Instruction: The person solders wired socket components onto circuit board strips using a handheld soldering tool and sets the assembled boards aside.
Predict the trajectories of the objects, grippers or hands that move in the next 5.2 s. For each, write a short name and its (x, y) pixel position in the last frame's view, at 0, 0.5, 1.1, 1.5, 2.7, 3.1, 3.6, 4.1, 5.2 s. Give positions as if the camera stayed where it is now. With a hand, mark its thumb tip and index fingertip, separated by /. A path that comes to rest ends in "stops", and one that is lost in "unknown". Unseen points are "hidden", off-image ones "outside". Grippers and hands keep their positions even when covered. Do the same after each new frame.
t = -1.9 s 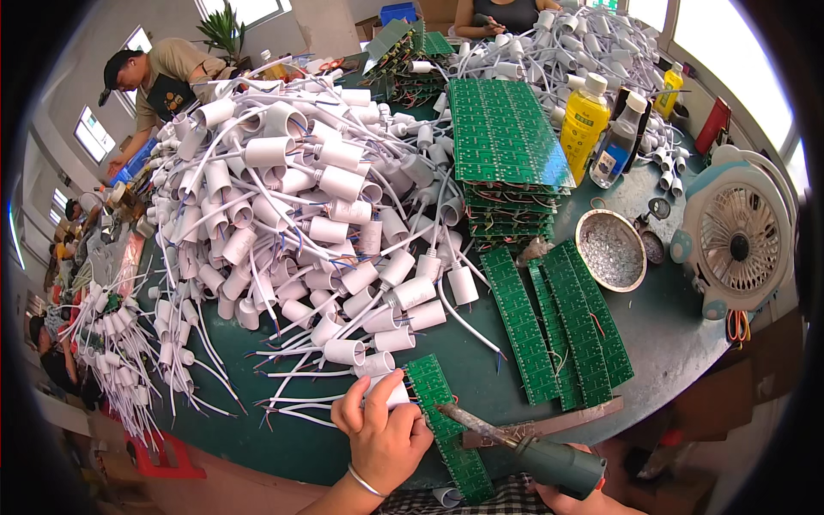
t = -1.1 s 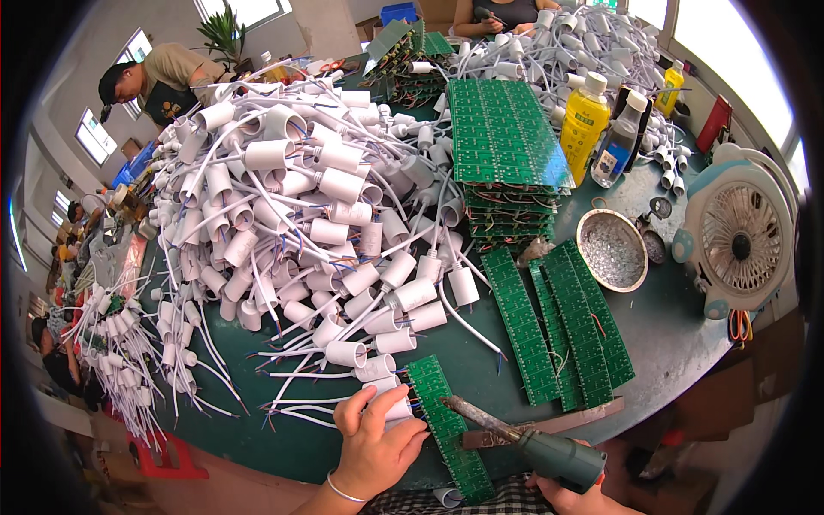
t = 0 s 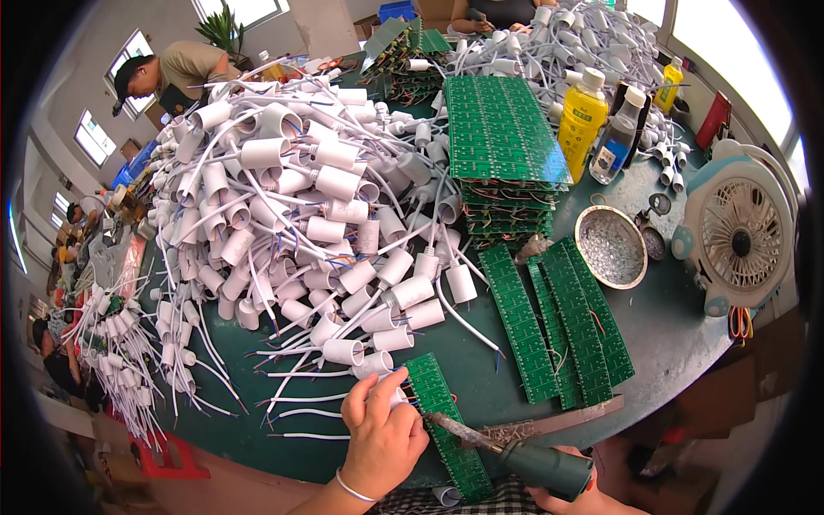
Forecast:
green soldering gun: (530, 463) (557, 451) (571, 434) (608, 410) (608, 412) (578, 434) (563, 472) (547, 484) (548, 475)
white wired socket: (397, 416) (396, 420) (395, 426) (404, 402) (417, 393) stops
white wired socket: (326, 230) (326, 230) (326, 230) (326, 230) (333, 256) (385, 454) (394, 435) (398, 436) (402, 430)
right hand: (525, 490)/(532, 458) (542, 472)/(545, 459) (554, 462)/(550, 455) (589, 443)/(583, 423) (594, 447)/(601, 409) (567, 471)/(569, 431) (547, 496)/(550, 477) (528, 508)/(550, 474) (533, 496)/(543, 473)

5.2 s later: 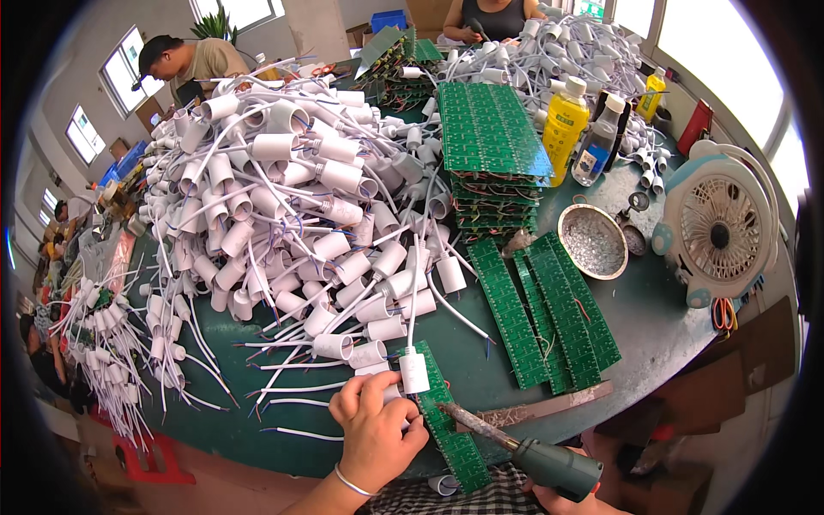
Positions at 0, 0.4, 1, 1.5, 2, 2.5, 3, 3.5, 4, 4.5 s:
green soldering gun: (543, 461) (543, 460) (541, 462) (534, 466) (542, 463) (557, 452) (561, 448) (562, 444) (572, 440) (582, 429)
white wired socket: hidden hidden hidden hidden hidden hidden hidden (247, 249) (263, 263) (322, 381)
left hand: (413, 425)/(409, 423) (414, 432)/(408, 428) (412, 431)/(411, 429) (413, 428)/(410, 425) (413, 426)/(410, 424) (412, 418)/(404, 409) (270, 242)/(272, 218) (263, 255)/(270, 241) (213, 335)/(218, 315) (232, 370)/(211, 352)
right hand: (529, 484)/(538, 459) (530, 484)/(539, 460) (529, 487)/(537, 461) (523, 492)/(537, 455) (525, 487)/(538, 455) (543, 473)/(542, 459) (544, 473)/(542, 460) (542, 471)/(542, 455) (548, 469)/(549, 450) (565, 461)/(556, 438)

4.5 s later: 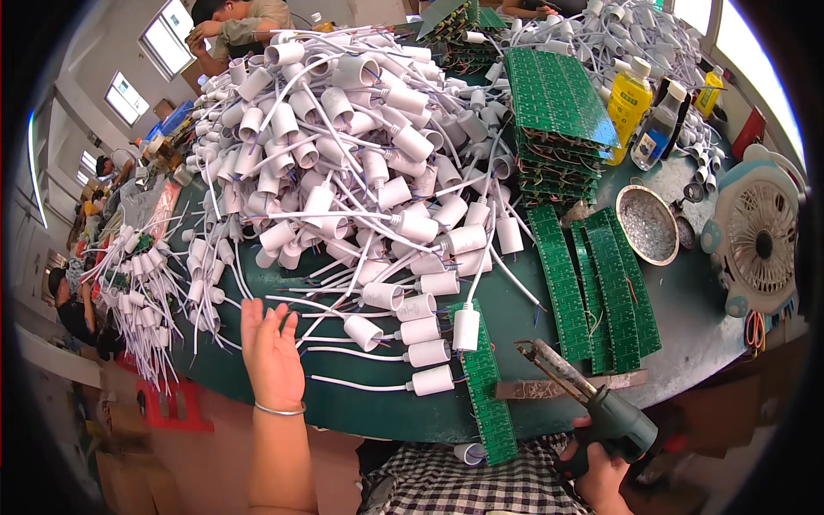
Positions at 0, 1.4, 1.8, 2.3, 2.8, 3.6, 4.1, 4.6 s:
green soldering gun: (612, 416) (571, 460) (565, 458) (557, 457) (573, 457) (573, 461) (564, 458) (581, 460)
white wired socket: (363, 332) (429, 399) (432, 398) (432, 399) (432, 398) (435, 406) stops
left hand: (271, 313)/(252, 296) (452, 398)/(450, 393) (452, 397)/(452, 393) (452, 397)/(453, 392) (452, 397)/(451, 392) (452, 407)/(454, 401) stops
right hand: (590, 447)/(585, 421) (547, 479)/(560, 456) (545, 480)/(559, 453) (540, 481)/(557, 451) (553, 470)/(565, 449) (553, 480)/(565, 455) (547, 479)/(564, 450) (555, 476)/(568, 452)

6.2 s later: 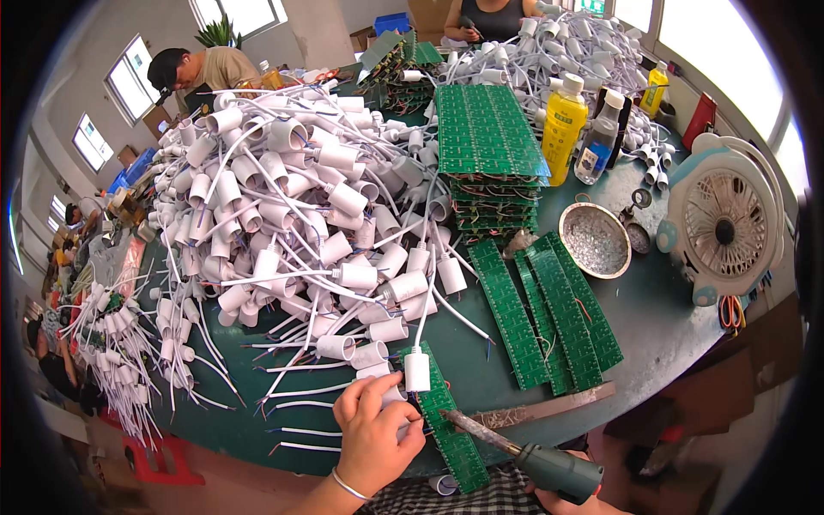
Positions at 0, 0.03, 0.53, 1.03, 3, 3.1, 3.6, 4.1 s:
green soldering gun: (546, 466) (545, 466) (539, 469) (531, 467) hidden (786, 285) (656, 416) (580, 472)
white wired socket: (398, 431) (397, 432) (398, 431) (397, 431) (406, 404) (409, 410) (435, 400) (435, 400)
white wired socket: (336, 348) (336, 348) (336, 348) (336, 348) (336, 348) (336, 348) (333, 365) (401, 479)
left hand: (414, 428)/(414, 418) (414, 428)/(414, 418) (415, 427)/(414, 423) (414, 424)/(411, 423) (421, 404)/(413, 402) (410, 403)/(399, 391) (342, 376)/(337, 350) (418, 477)/(416, 470)

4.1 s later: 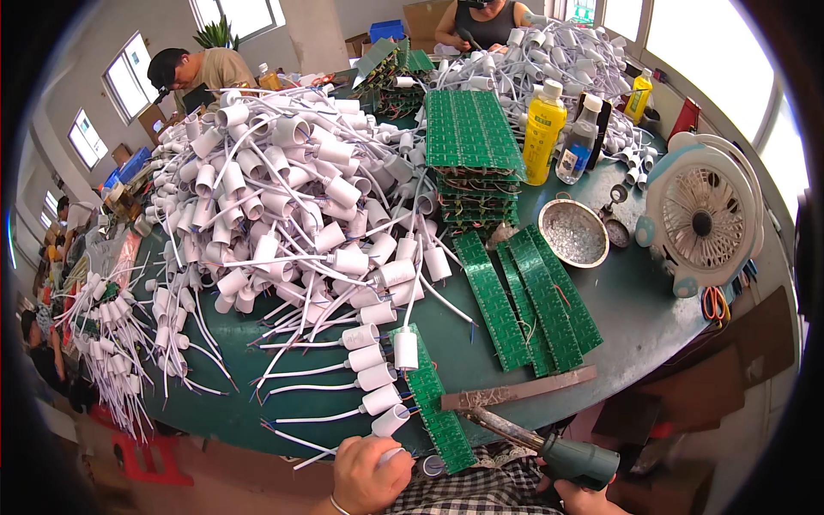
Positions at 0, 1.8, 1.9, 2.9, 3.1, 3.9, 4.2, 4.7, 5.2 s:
green soldering gun: (568, 457) (530, 471) (543, 471) (528, 474) (524, 476) (544, 465) (564, 466) (551, 460) (548, 481)
white wired socket: (390, 460) hidden (392, 426) (394, 428) (393, 429) (385, 418) (397, 419) stops
white wired socket: (352, 261) (352, 261) (352, 261) (352, 261) (352, 261) (352, 261) (347, 259) (390, 442) (401, 446)
right hand: (550, 478)/(555, 455) (519, 495)/(537, 458) (520, 492)/(534, 461) (516, 499)/(534, 461) (516, 496)/(523, 469) (399, 382)/(407, 344) (538, 476)/(548, 456) (538, 475)/(531, 460) (531, 494)/(548, 468)

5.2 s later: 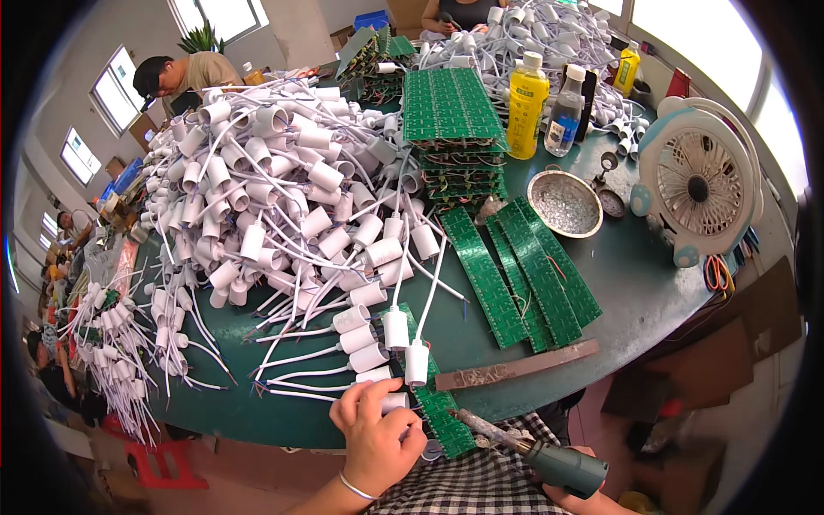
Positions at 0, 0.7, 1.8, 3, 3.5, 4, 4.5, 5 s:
green soldering gun: (554, 463) (536, 467) (552, 464) (538, 464) (540, 465) (551, 461) (550, 460) (541, 466)
right hand: (537, 478)/(553, 450) (524, 490)/(533, 457) (538, 487)/(553, 454) (529, 490)/(540, 455) (529, 489)/(542, 458) (537, 483)/(552, 452) (534, 484)/(550, 449) (532, 489)/(545, 456)

